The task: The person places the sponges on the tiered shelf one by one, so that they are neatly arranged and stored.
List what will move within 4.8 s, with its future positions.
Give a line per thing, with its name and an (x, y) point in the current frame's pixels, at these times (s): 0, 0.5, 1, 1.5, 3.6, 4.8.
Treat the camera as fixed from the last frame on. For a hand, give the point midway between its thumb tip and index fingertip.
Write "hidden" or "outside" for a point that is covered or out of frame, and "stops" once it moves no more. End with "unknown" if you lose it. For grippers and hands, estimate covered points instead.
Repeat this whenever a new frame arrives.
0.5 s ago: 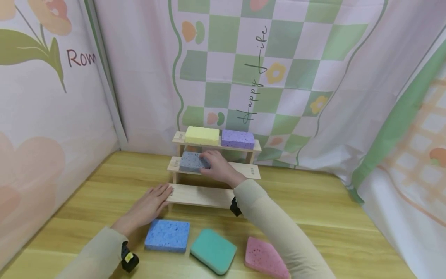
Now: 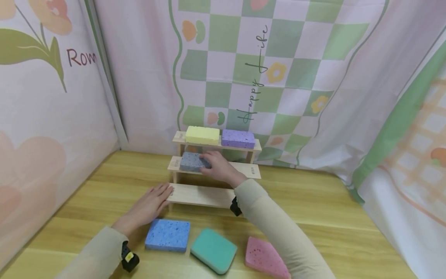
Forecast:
right hand: (209, 163) (213, 163) (224, 163) (233, 170) (264, 229) (273, 254)

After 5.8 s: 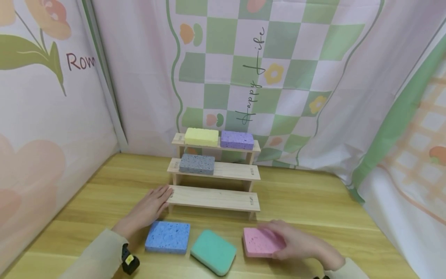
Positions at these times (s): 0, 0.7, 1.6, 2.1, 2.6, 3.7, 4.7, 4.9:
pink sponge: (264, 243) (260, 223) (250, 198) (246, 185) (243, 175) (235, 168) stops
right hand: (273, 241) (271, 222) (261, 199) (257, 186) (254, 177) (244, 169) stops

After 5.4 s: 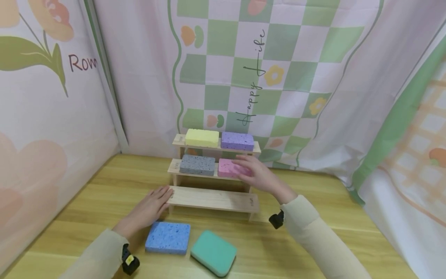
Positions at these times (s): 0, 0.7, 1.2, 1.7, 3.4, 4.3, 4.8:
teal green sponge: (213, 253) (213, 253) (213, 253) (213, 253) (213, 253) (217, 236) (212, 223)
right hand: (243, 169) (234, 193) (227, 221) (223, 241) (225, 255) (230, 238) (227, 224)

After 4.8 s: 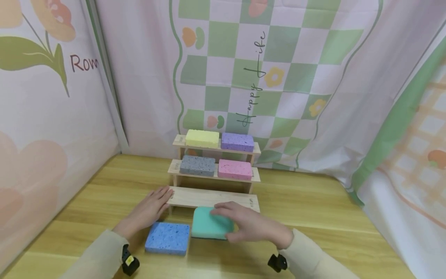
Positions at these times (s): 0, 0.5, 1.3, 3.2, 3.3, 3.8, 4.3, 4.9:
teal green sponge: (213, 223) (205, 208) (197, 200) (193, 194) stops
right hand: (227, 224) (220, 210) (210, 202) (206, 196) (205, 196) (197, 204) (188, 229) (184, 239)

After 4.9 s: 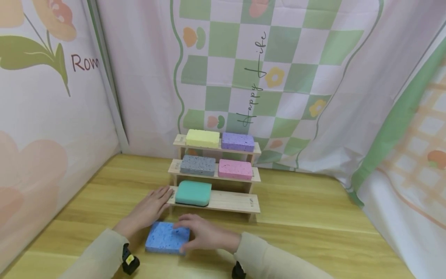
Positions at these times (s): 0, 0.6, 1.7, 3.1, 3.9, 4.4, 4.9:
blue sponge: (168, 238) (168, 238) (182, 240) (218, 206) (232, 196) (234, 199) (235, 200)
right hand: (185, 239) (185, 244) (201, 244) (237, 210) (250, 200) (251, 203) (251, 203)

